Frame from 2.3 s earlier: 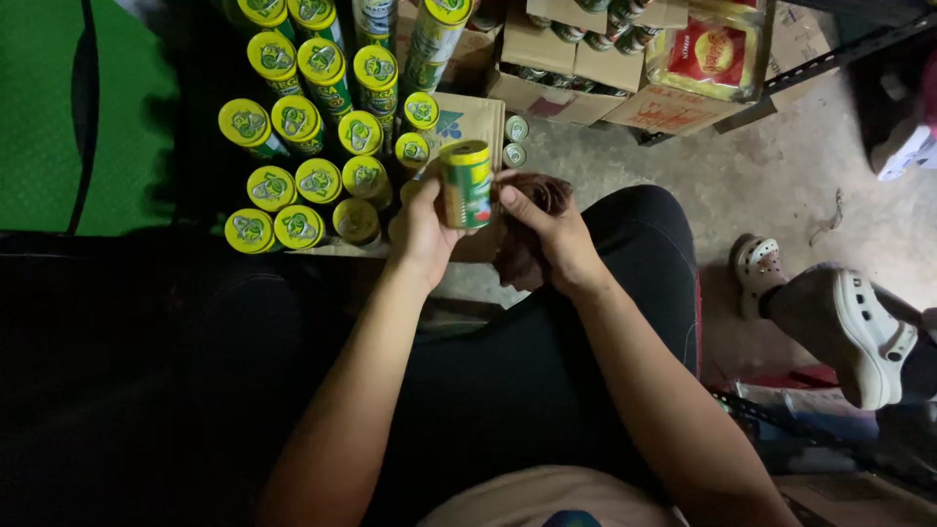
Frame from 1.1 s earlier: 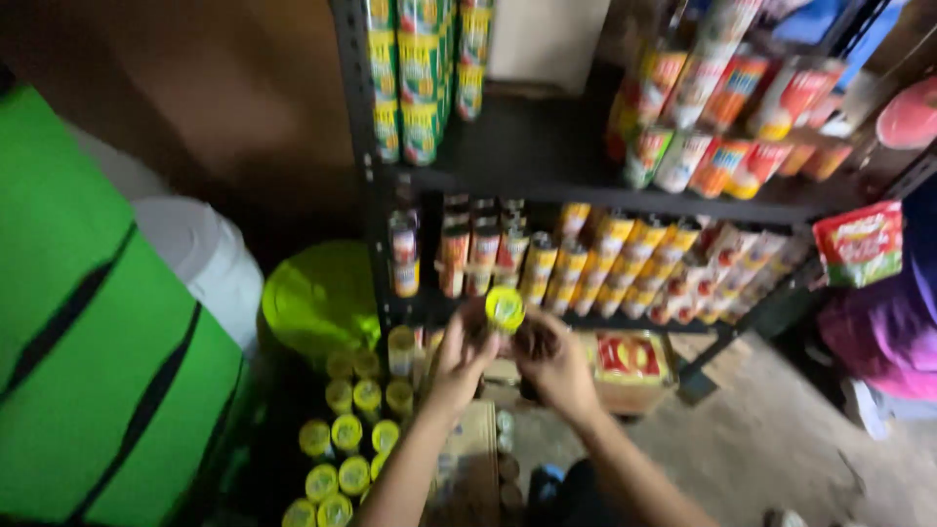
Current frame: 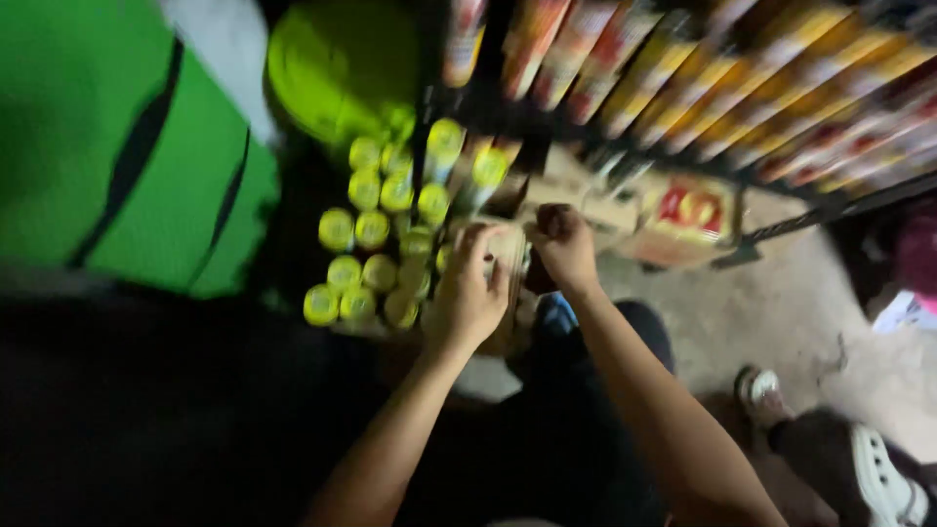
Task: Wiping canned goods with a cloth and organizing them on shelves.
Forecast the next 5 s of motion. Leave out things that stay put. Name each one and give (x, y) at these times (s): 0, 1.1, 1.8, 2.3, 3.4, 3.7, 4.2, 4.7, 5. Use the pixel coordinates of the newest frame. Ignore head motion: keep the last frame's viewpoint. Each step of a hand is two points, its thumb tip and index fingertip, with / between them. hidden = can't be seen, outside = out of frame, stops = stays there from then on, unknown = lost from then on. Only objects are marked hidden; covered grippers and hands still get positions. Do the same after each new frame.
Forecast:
brown cloth: (539, 256) (547, 298) (542, 286) (491, 289) (527, 275) (495, 303) (519, 277) (522, 274) (508, 338)
green and yellow sardine can: hidden (514, 254) (519, 269) (498, 252) (511, 282) (500, 266) (500, 282) (503, 289) (475, 269)
left hand: (506, 257)/(501, 228) (518, 283)/(475, 241) (498, 266)/(521, 267) (472, 249)/(510, 241) (485, 265)/(525, 265) (465, 249)/(497, 251) (478, 259)/(514, 267) (470, 257)/(521, 264) (454, 249)/(477, 243)
right hand: (531, 228)/(542, 216) (524, 259)/(530, 260) (524, 269)/(543, 218) (510, 305)/(498, 259) (527, 293)/(520, 237) (502, 333)/(492, 279) (521, 295)/(518, 238) (512, 296)/(515, 246) (530, 336)/(528, 302)

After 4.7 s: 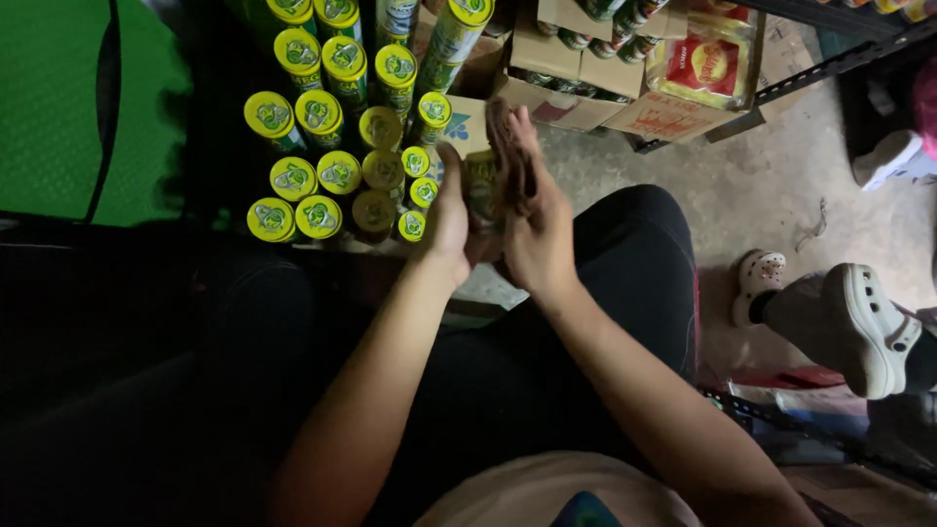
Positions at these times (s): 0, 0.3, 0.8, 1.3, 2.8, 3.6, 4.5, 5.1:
brown cloth: (511, 164) (496, 242) (524, 222) (522, 216) (528, 201) (550, 174) (547, 218) (523, 226)
green and yellow sardine can: (485, 184) (449, 161) (468, 153) (467, 150) (502, 159) (497, 147) (490, 151) (483, 191)
left hand: (442, 146)/(503, 151) (420, 137)/(448, 128) (463, 153)/(504, 163) (461, 152)/(487, 142) (497, 176)/(504, 123) (495, 176)/(502, 108) (486, 151)/(465, 122) (475, 187)/(467, 165)
right hand: (499, 193)/(501, 126) (521, 238)/(516, 198) (509, 197)/(513, 169) (505, 195)/(515, 171) (521, 208)/(518, 160) (540, 173)/(548, 133) (550, 197)/(546, 171) (498, 197)/(486, 184)

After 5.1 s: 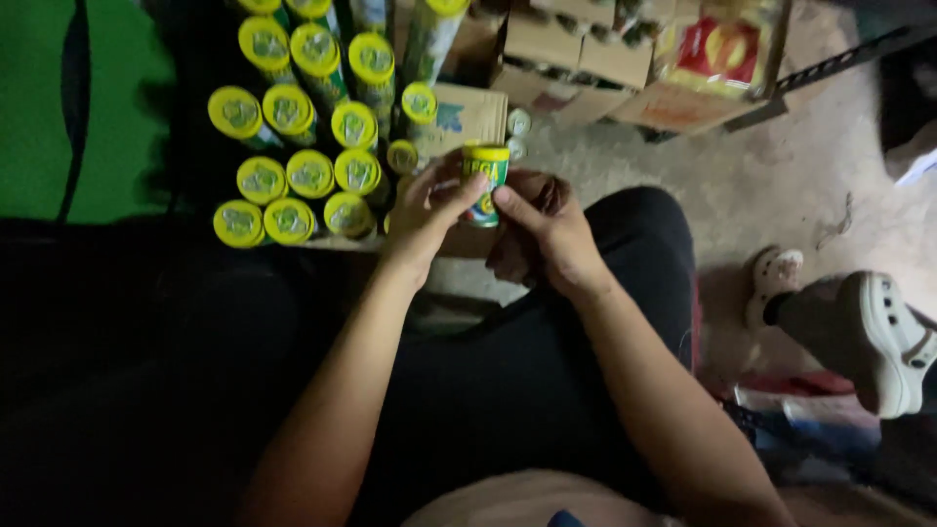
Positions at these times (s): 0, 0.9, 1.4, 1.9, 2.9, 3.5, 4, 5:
brown cloth: (524, 222) outside outside hidden (450, 158) (501, 213) (511, 181) (408, 218)
green and yellow sardine can: (485, 184) outside hidden hidden hidden hidden hidden hidden
green and yellow sardine can: (420, 107) (420, 107) (420, 107) (420, 107) (420, 107) (443, 190) (445, 204) (422, 180)
left hand: (478, 180)/(473, 158) outside unknown
right hand: (500, 191)/(489, 178) outside outside unknown

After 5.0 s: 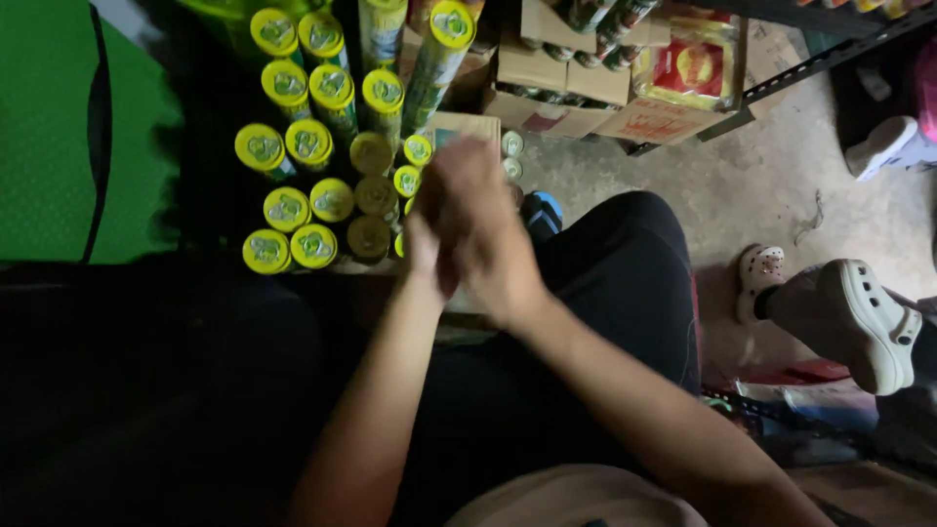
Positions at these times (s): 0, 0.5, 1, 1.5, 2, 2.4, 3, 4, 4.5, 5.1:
brown cloth: (447, 212) (434, 230) (438, 247) (454, 248) (448, 260) (482, 216) (483, 256) (509, 234) (506, 219) (532, 233)
green and yellow sardine can: (447, 179) (433, 167) (434, 183) (447, 192) (438, 192) (461, 229) (448, 205) (454, 201) (454, 194) (477, 183)
left hand: (427, 176)/(461, 163) (401, 167)/(442, 162) (409, 175)/(443, 175) (419, 185)/(469, 197) (402, 170)/(440, 171) (439, 192)/(466, 183) (415, 187)/(473, 198) (456, 196)/(465, 189) (448, 189)/(467, 190) (490, 201)/(473, 150)
right hand: (463, 220)/(467, 147) (472, 270)/(430, 185) (478, 286)/(434, 210) (489, 288)/(452, 216) (484, 299)/(444, 222) (496, 250)/(490, 167) (493, 290)/(484, 213) (499, 213)/(507, 191) (508, 216)/(504, 183) (509, 225)/(526, 189)

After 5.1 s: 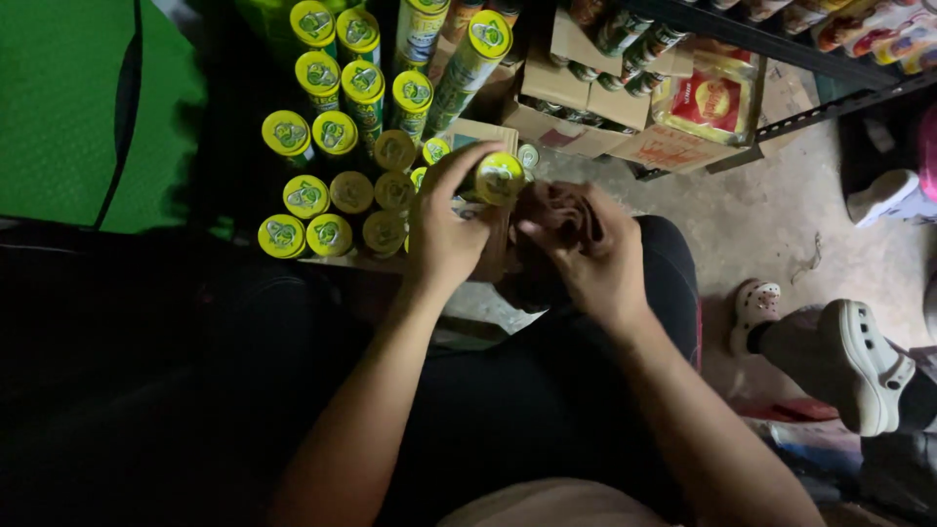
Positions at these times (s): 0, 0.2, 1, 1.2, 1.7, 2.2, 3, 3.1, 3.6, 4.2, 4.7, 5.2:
brown cloth: (549, 234) (524, 208) (551, 205) (525, 215) (528, 236) (523, 238) (732, 49) outside hidden hidden outside outside
green and yellow sardine can: (493, 180) (495, 182) (504, 192) (494, 186) (468, 170) (475, 189) outside outside hidden hidden hidden hidden
left hand: (507, 199)/(497, 146) (503, 201)/(509, 156) (499, 213)/(515, 154) (496, 221)/(506, 169) (487, 184)/(459, 133) (499, 199)/(452, 157) (645, 48)/outside unknown
right hand: (527, 224)/(546, 190) (514, 222)/(525, 185) (550, 197)/(547, 172) (547, 188)/(531, 165) (529, 212)/(529, 192) (513, 194)/(505, 182) (661, 45)/outside outside unknown

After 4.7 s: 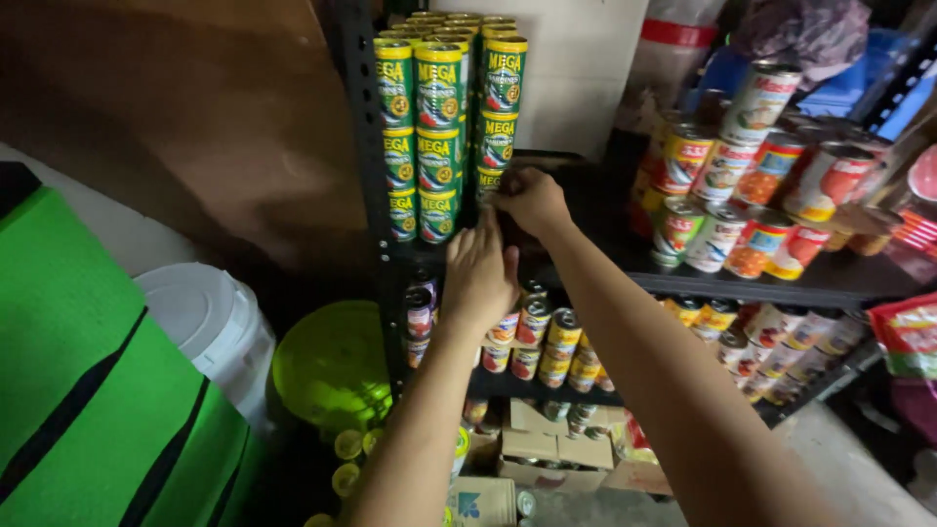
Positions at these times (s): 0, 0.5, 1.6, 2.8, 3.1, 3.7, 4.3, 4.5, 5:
brown cloth: (515, 198) (510, 203) (549, 430) (501, 521) (470, 518) outside outside (459, 517) (469, 496)
green and yellow sardine can: hidden hidden hidden outside outside outside (444, 526) outside outside
left hand: (512, 252)/(484, 207) (516, 256)/(492, 214) (506, 454)/(499, 390) outside (448, 521)/(448, 508) (437, 510)/(468, 495) outside/(459, 521) (446, 524)/(477, 508) outside/(495, 516)
right hand: (488, 201)/(510, 191) (479, 204)/(505, 193) (554, 408)/(560, 390) (499, 498)/(491, 485) outside/(453, 488) outside/(436, 492) outside outside/(440, 498) (472, 524)/(457, 481)

